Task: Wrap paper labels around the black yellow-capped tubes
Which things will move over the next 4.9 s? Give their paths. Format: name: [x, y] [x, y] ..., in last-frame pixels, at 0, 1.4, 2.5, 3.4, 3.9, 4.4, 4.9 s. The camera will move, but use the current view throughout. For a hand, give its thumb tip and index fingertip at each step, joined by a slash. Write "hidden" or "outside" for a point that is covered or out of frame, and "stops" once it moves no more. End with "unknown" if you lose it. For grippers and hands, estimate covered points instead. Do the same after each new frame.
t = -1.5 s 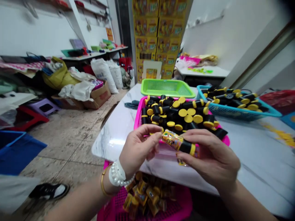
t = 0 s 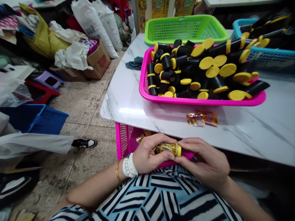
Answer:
black tube with yellow cap: [171, 149] [218, 133] [200, 157] hidden hidden hidden hidden
yellow printed label sleeve: [168, 149] [214, 131] [200, 155] hidden hidden hidden hidden
yellow printed label sleeve: [195, 119] [195, 119] [195, 119] [193, 114] [202, 136] [217, 138] [214, 129]
pink basket of labelled tubes: [136, 144] [136, 144] [136, 144] [169, 154] [170, 154] [184, 144] [184, 144]
left hand: [176, 154]/[177, 144] [234, 140]/[221, 135] [213, 162]/[200, 157] [195, 122]/[192, 118] [198, 133]/[211, 138] [212, 124]/[213, 119] [220, 132]/[215, 133]
right hand: [176, 155]/[179, 146] [220, 140]/[223, 138] [214, 159]/[210, 156] [210, 173]/[208, 169] [212, 162]/[214, 164] [223, 129]/[220, 138] [222, 131]/[215, 137]

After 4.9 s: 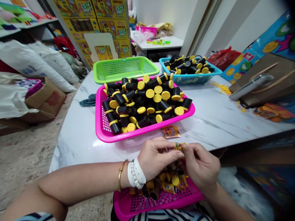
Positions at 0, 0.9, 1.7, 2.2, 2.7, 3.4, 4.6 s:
black tube with yellow cap: [186, 104] [186, 106] [185, 141] [180, 141] [185, 147] [177, 150] [168, 145]
yellow printed label sleeve: [180, 147] [175, 142] [170, 139] [168, 137] [173, 141] [168, 147] [167, 145]
left hand: [183, 154]/[180, 154] [177, 143]/[167, 142] [166, 135]/[166, 140] [169, 135]/[167, 140] [173, 138]/[170, 135] [181, 151]/[178, 154] [176, 149]/[174, 143]
right hand: [184, 148]/[183, 155] [184, 107]/[188, 103] [183, 144]/[178, 133] [176, 144]/[172, 132] [176, 151]/[182, 142] [181, 153]/[179, 147] [176, 151]/[175, 144]

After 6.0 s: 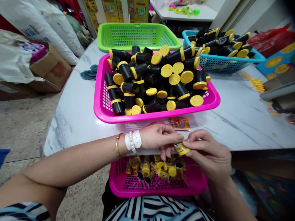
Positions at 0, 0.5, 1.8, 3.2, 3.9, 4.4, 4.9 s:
yellow printed label sleeve: hidden hidden [176, 124] [178, 136] [189, 136] [182, 132] [182, 141]
left hand: [191, 139]/[179, 144] [190, 135]/[179, 143] [175, 128]/[173, 128] [177, 133]/[174, 138] [182, 133]/[183, 138] [186, 140]/[182, 141] [183, 140]/[179, 141]
right hand: [185, 151]/[186, 145] [184, 152]/[185, 149] [186, 127]/[183, 125] [186, 133]/[184, 131] [197, 132]/[190, 141] [185, 137]/[182, 145] [186, 101]/[201, 104]

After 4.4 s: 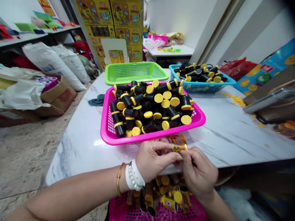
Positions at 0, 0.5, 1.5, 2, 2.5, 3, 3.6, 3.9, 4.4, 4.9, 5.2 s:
black tube with yellow cap: [186, 120] [187, 120] [187, 152] [191, 156] [180, 160] [180, 163] [181, 151] [183, 156] [180, 149] [181, 151] [179, 156]
yellow printed label sleeve: [178, 149] [180, 158] [176, 148] [185, 153] [176, 158] [178, 163] [179, 150] [181, 154] [177, 148] [176, 151] [176, 155]
left hand: [182, 156]/[179, 158] [181, 157]/[178, 158] [171, 141]/[169, 151] [179, 150]/[179, 145] [187, 165]/[187, 159] [188, 169]/[185, 160] [185, 155]/[180, 150] [185, 157]/[176, 154] [182, 149]/[176, 150] [183, 151]/[175, 148] [186, 163]/[181, 152]
right hand: [182, 154]/[181, 162] [179, 120]/[192, 122] [190, 159]/[190, 149] [193, 165]/[195, 151] [185, 170]/[185, 157] [187, 172]/[186, 159] [185, 160]/[187, 145] [187, 165]/[189, 152] [181, 158]/[184, 146] [187, 159]/[187, 140] [184, 165]/[184, 154]

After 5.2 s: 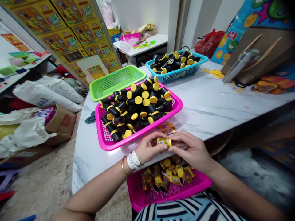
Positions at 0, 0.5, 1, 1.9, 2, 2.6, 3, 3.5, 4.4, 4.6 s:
black tube with yellow cap: [165, 142] [164, 144] [169, 147] [165, 149] [165, 148] [163, 150] [164, 152] [166, 151] hidden hidden
yellow printed label sleeve: [163, 142] [163, 144] [168, 147] [164, 148] [164, 148] [163, 149] [163, 152] [166, 151] hidden hidden
left hand: [169, 146]/[167, 139] [169, 150]/[168, 142] [170, 152]/[168, 145] [162, 141]/[169, 150] [163, 140]/[168, 151] [166, 138]/[167, 154] [169, 140]/[165, 158] [169, 144]/[168, 148] [164, 138]/[159, 145] [161, 136]/[160, 142]
right hand: [171, 148]/[168, 140] [170, 150]/[171, 142] [174, 150]/[170, 141] [172, 148]/[170, 146] [172, 148]/[168, 147] [172, 150]/[165, 150] [172, 155]/[163, 156] [173, 154]/[168, 156] [181, 147]/[175, 143] [172, 131]/[169, 127]

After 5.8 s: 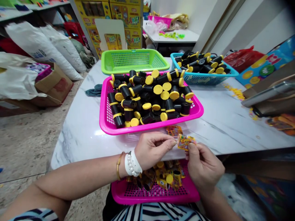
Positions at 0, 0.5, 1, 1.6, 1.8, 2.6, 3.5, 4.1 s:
black tube with yellow cap: [185, 109] [185, 109] [189, 106] [209, 141] [198, 136] [200, 122] [204, 132] [188, 146]
yellow printed label sleeve: [186, 143] [177, 146] [177, 149] [175, 147] [175, 147] [174, 146] [174, 142] [174, 142]
left hand: [177, 143]/[179, 144] [177, 141]/[169, 144] [175, 143]/[172, 143] [175, 142]/[170, 145] [174, 142]/[170, 145] [176, 140]/[171, 145] [171, 139]/[169, 140] [172, 136]/[170, 141]
right hand: [189, 146]/[188, 153] [188, 137]/[186, 138] [186, 105]/[189, 100] [212, 125]/[201, 136] [196, 127]/[196, 132] [201, 112]/[201, 119] [205, 134]/[206, 128] [187, 148]/[195, 142]

